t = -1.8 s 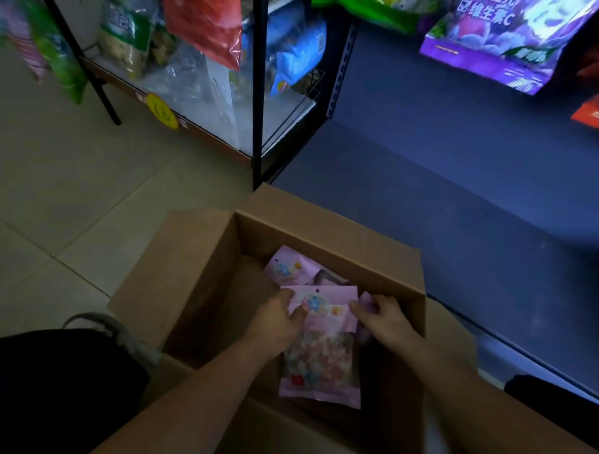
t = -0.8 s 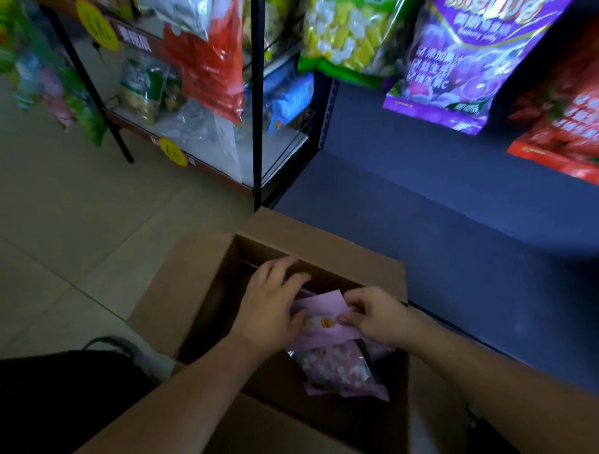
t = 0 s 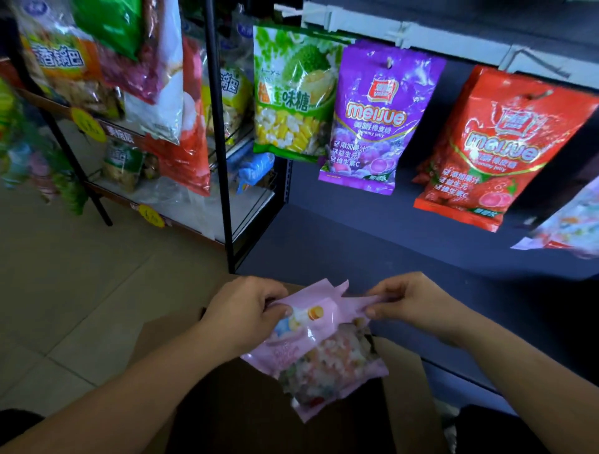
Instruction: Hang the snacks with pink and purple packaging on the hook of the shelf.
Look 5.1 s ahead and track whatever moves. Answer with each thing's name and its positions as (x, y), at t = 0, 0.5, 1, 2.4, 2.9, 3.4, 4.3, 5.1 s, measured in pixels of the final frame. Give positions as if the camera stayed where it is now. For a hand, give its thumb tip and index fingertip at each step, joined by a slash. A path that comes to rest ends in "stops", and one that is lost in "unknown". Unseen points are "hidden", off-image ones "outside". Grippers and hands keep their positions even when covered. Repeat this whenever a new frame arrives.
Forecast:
pink and purple candy bag: (316, 348) (308, 316) (384, 313) outside outside outside outside outside
pink and purple candy bag: hidden (253, 335) (329, 341) hidden hidden hidden (570, 236) outside
pink and purple candy bag: (358, 314) (382, 276) (441, 274) outside outside outside stops
left hand: (291, 306)/(278, 313) (288, 285)/(274, 298) (388, 276)/(408, 254) outside outside outside (583, 203)/(593, 204) outside
right hand: (367, 316)/(363, 306) (419, 253)/(423, 255) (469, 245)/(479, 249) outside outside outside outside outside

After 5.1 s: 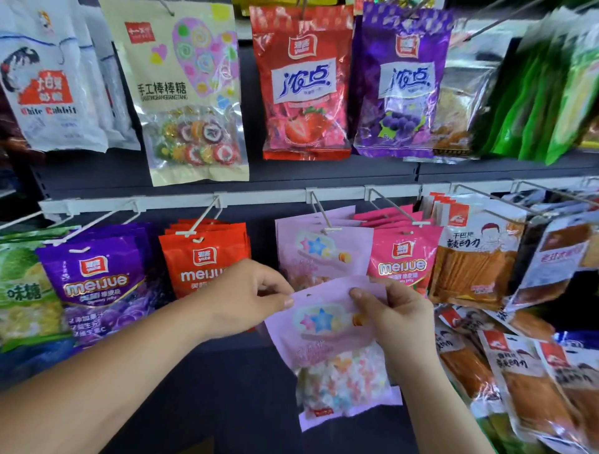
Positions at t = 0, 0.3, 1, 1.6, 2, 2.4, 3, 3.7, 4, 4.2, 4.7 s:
pink and purple candy bag: (337, 351) (353, 344) (350, 349) (351, 336) (346, 331) (336, 308) (327, 294) (322, 293) (324, 285) (327, 282) (322, 274)
pink and purple candy bag: (268, 339) (287, 335) (315, 285) (337, 262) (329, 262) (325, 236) hidden hidden hidden hidden hidden
left hand: (289, 299)/(294, 301) (309, 272)/(306, 283) (311, 262)/(312, 270) (328, 231)/(329, 233) (318, 229)/(321, 232) (316, 256)/(308, 265) (307, 235)/(302, 245) (301, 237)/(287, 235) (281, 294)/(280, 290) (278, 294)/(277, 313) (288, 288)/(285, 290)
right hand: (358, 295)/(358, 289) (374, 281)/(372, 275) (367, 286)/(367, 283) (374, 272)/(376, 272) (363, 268)/(363, 267) (354, 250)/(354, 249) (334, 256)/(380, 225) (313, 283)/(324, 248) (306, 302)/(314, 260) (298, 301)/(310, 257) (312, 287)/(310, 251)

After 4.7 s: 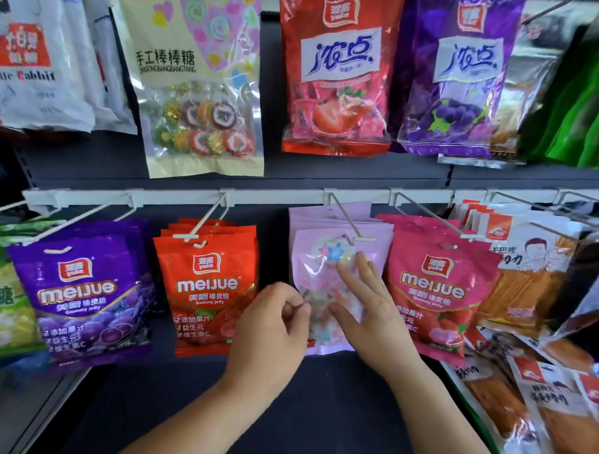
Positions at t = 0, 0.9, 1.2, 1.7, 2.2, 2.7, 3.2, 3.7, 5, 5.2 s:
left hand: (306, 308)/(303, 311) (322, 333)/(317, 295) (210, 322)/(207, 298) (69, 321)/(65, 298) outside outside outside outside (263, 168)/(263, 146) (164, 335)/(185, 289)
right hand: (331, 306)/(333, 262) (405, 293)/(417, 278) (237, 318)/(243, 301) (114, 319)/(134, 300) (9, 346)/(33, 312) outside outside (22, 16)/(84, 27) (318, 113)/(319, 138) (146, 333)/(172, 330)

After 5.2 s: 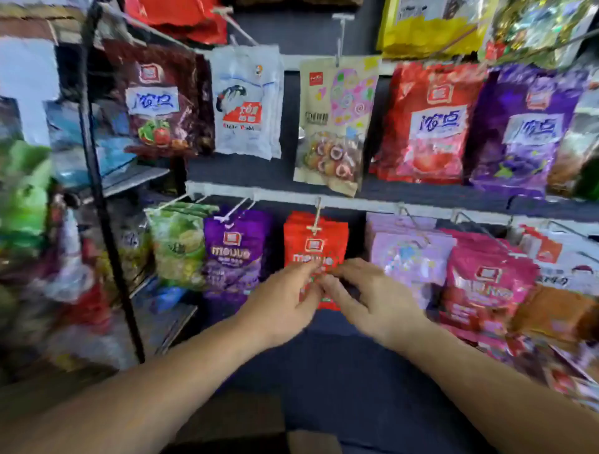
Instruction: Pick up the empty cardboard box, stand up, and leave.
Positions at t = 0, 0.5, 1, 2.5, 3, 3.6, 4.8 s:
open brown cardboard box: (248, 432) (248, 432) outside outside outside hidden hidden
left hand: (325, 283)/(324, 263) outside outside outside outside unknown
right hand: (326, 278)/(321, 282) (253, 453)/(261, 453) outside outside outside outside unknown

